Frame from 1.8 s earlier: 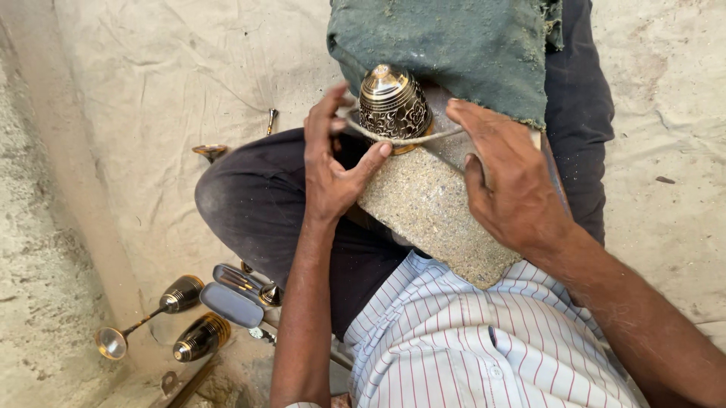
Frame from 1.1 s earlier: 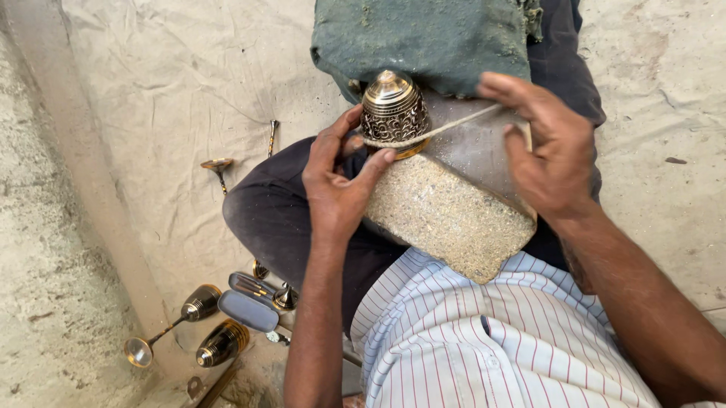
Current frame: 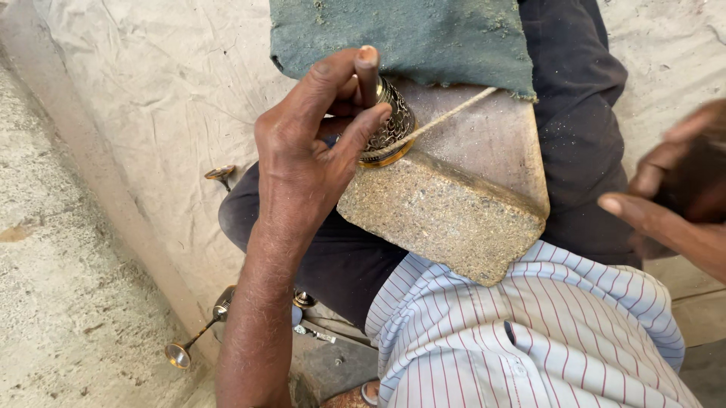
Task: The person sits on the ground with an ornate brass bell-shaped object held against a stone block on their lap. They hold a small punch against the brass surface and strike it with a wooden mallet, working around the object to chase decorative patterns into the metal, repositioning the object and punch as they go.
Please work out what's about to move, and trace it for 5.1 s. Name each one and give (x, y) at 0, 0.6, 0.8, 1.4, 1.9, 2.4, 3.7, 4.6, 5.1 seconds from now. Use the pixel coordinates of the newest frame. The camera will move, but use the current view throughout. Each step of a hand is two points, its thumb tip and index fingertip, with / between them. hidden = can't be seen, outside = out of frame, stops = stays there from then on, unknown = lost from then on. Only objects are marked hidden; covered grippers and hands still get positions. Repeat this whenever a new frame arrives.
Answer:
small metal punch: (368, 79) (382, 85) (388, 78) (390, 80) (393, 76) (395, 76) hidden hidden (342, 163)
dark wooden mallet stick: (692, 181) (560, 65) (589, 48) (579, 48) outside outside (587, 198) stops
white cord loop: (431, 124) (431, 124) (431, 124) (431, 124) (431, 124) (431, 124) (431, 124) (412, 152) (402, 151)
left hand: (389, 110)/(365, 53) (397, 107)/(375, 60) (398, 108)/(375, 60) (402, 103)/(376, 54) (400, 106)/(378, 51) (401, 104)/(381, 54) (378, 167)/(335, 100) (435, 154)/(350, 102) (410, 162)/(360, 96)
right hand: (607, 199)/(636, 195) (623, 111)/(635, 85) (637, 105)/(650, 78) (658, 91)/(674, 65) (675, 87)/(696, 62) (674, 86)/(700, 52) (571, 170)/(590, 139) (429, 115)/(427, 79) (392, 144)/(398, 75)

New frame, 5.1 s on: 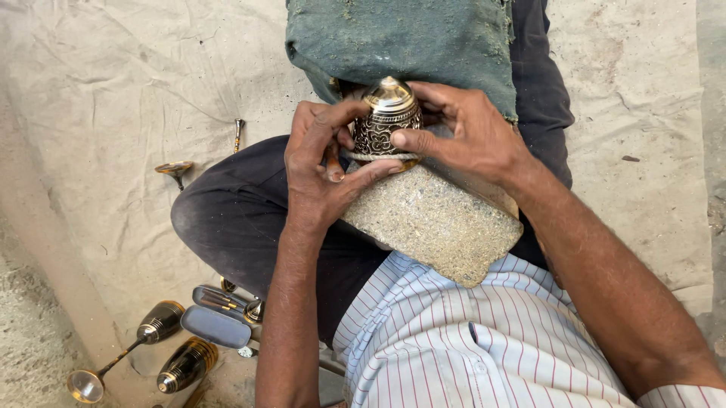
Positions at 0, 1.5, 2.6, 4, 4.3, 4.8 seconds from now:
small metal punch: (334, 162) (309, 134) (375, 97) (377, 99) (380, 92) (381, 90)
dark wooden mallet stick: (544, 213) (544, 213) (659, 64) (625, 13) (554, 19) (562, 32)
white cord loop: (391, 158) (434, 143) stops
left hand: (399, 168)/(360, 99) (321, 146)/(314, 112) (396, 117)/(367, 81) (398, 115)/(369, 79) (401, 115)/(372, 75) (401, 112)/(375, 71)
right hand: (391, 146)/(393, 87) (548, 190)/(528, 145) (614, 149)/(636, 146) (612, 91)/(628, 78) (617, 90)/(632, 75) (618, 98)/(629, 82)

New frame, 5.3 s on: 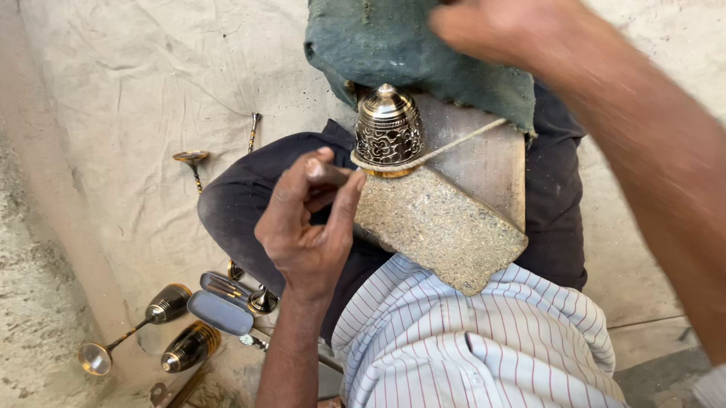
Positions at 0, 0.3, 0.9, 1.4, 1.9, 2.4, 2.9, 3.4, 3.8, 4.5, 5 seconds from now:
small metal punch: (332, 176) (340, 195) (397, 138) (415, 141) (440, 151) (427, 140) (420, 142) (422, 138) (418, 140) (417, 139) (376, 123)
dark wooden mallet stick: (467, 30) (401, 19) (701, 93) outside outside outside outside outside (696, 132) outside (651, 123)
left hand: (356, 176)/(320, 151) (362, 199)/(330, 173) (406, 155)/(390, 115) (419, 159)/(405, 127) (427, 169)/(432, 136) (425, 160)/(421, 128) (416, 157)/(412, 132) (420, 153)/(414, 124) (418, 154)/(409, 120) (416, 153)/(406, 122) (399, 143)/(373, 104)
right hand: (465, 45)/(479, 34) (444, 47)/(463, 47) (590, 146)/(640, 156) outside (696, 226)/outside outside outside outside outside outside (634, 206)/(672, 175)

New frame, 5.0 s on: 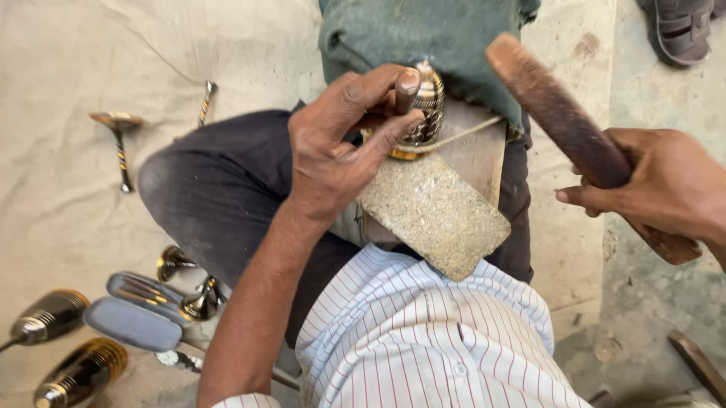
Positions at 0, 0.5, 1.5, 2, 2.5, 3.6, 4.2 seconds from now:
small metal punch: (405, 96) (382, 80) (479, 106) (486, 109) (491, 114) (494, 125) (494, 127)
dark wooden mallet stick: (584, 142) (647, 97) (614, 162) (635, 203) (587, 196) (630, 229) (573, 208)
left hand: (420, 122)/(412, 74) (406, 104)/(383, 59) (455, 122)/(489, 87) (462, 127)/(495, 88) (466, 124)/(506, 91) (466, 123)/(507, 103) (487, 122)/(511, 115)
right hand: (570, 207)/(595, 184) (595, 160)/(605, 133) (563, 221)/(595, 194) (559, 225)/(577, 224) (547, 245)/(581, 230) (541, 233)/(567, 228) (525, 245)/(552, 230)

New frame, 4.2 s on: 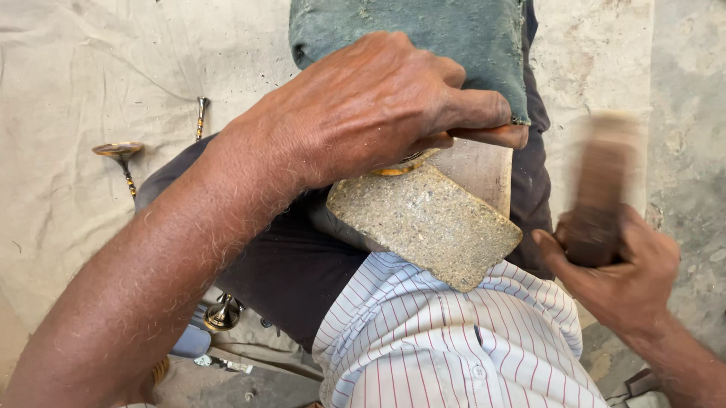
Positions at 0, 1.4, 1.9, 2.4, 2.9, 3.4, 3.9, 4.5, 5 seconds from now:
small metal punch: (488, 134) (488, 119) (455, 100) (452, 115) (457, 106) (460, 117) (355, 76) (339, 91) (429, 118)
dark wooden mallet stick: (599, 198) (638, 240) (647, 211) (685, 220) (634, 136) (564, 145) (560, 185) (631, 54) (650, 128)
left hand: (478, 130)/(507, 118) (480, 113)/(472, 102) (427, 122)/(460, 72) (427, 134)/(468, 93) (446, 132)/(467, 86) (438, 138)/(467, 102) (378, 113)/(347, 51) (371, 112)/(324, 76) (429, 139)/(427, 100)
right hand: (544, 241)/(574, 223) (586, 219)/(606, 212) (580, 220)/(598, 208) (596, 213)/(610, 200) (566, 205)/(589, 180) (552, 220)/(587, 198) (534, 204)/(536, 189) (581, 136)/(602, 70) (563, 164)/(581, 123)

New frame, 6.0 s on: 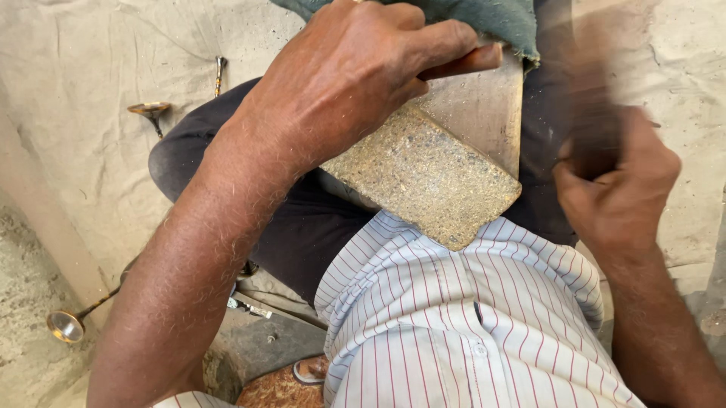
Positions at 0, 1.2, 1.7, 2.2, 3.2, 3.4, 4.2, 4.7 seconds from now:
small metal punch: (463, 62) (457, 54) (460, 52) (457, 51) (445, 62) (456, 32) (450, 27) (444, 21)
dark wooden mallet stick: (590, 102) (588, 83) (652, 127) (661, 79) (571, 79) (664, 135) (578, 57) (669, 51)
left hand: (452, 70)/(468, 47) (435, 73)/(459, 35) (432, 62)/(451, 32) (429, 66)/(451, 28) (425, 73)/(439, 38) (425, 63)/(452, 12) (432, 53)/(466, 7) (428, 45)/outside
right hand: (563, 149)/(580, 134) (571, 141)/(588, 120) (584, 128)/(615, 103) (585, 128)/(609, 105) (601, 129)/(601, 112) (594, 131)/(630, 104) (601, 111)/(608, 83) (594, 92)/(616, 63)

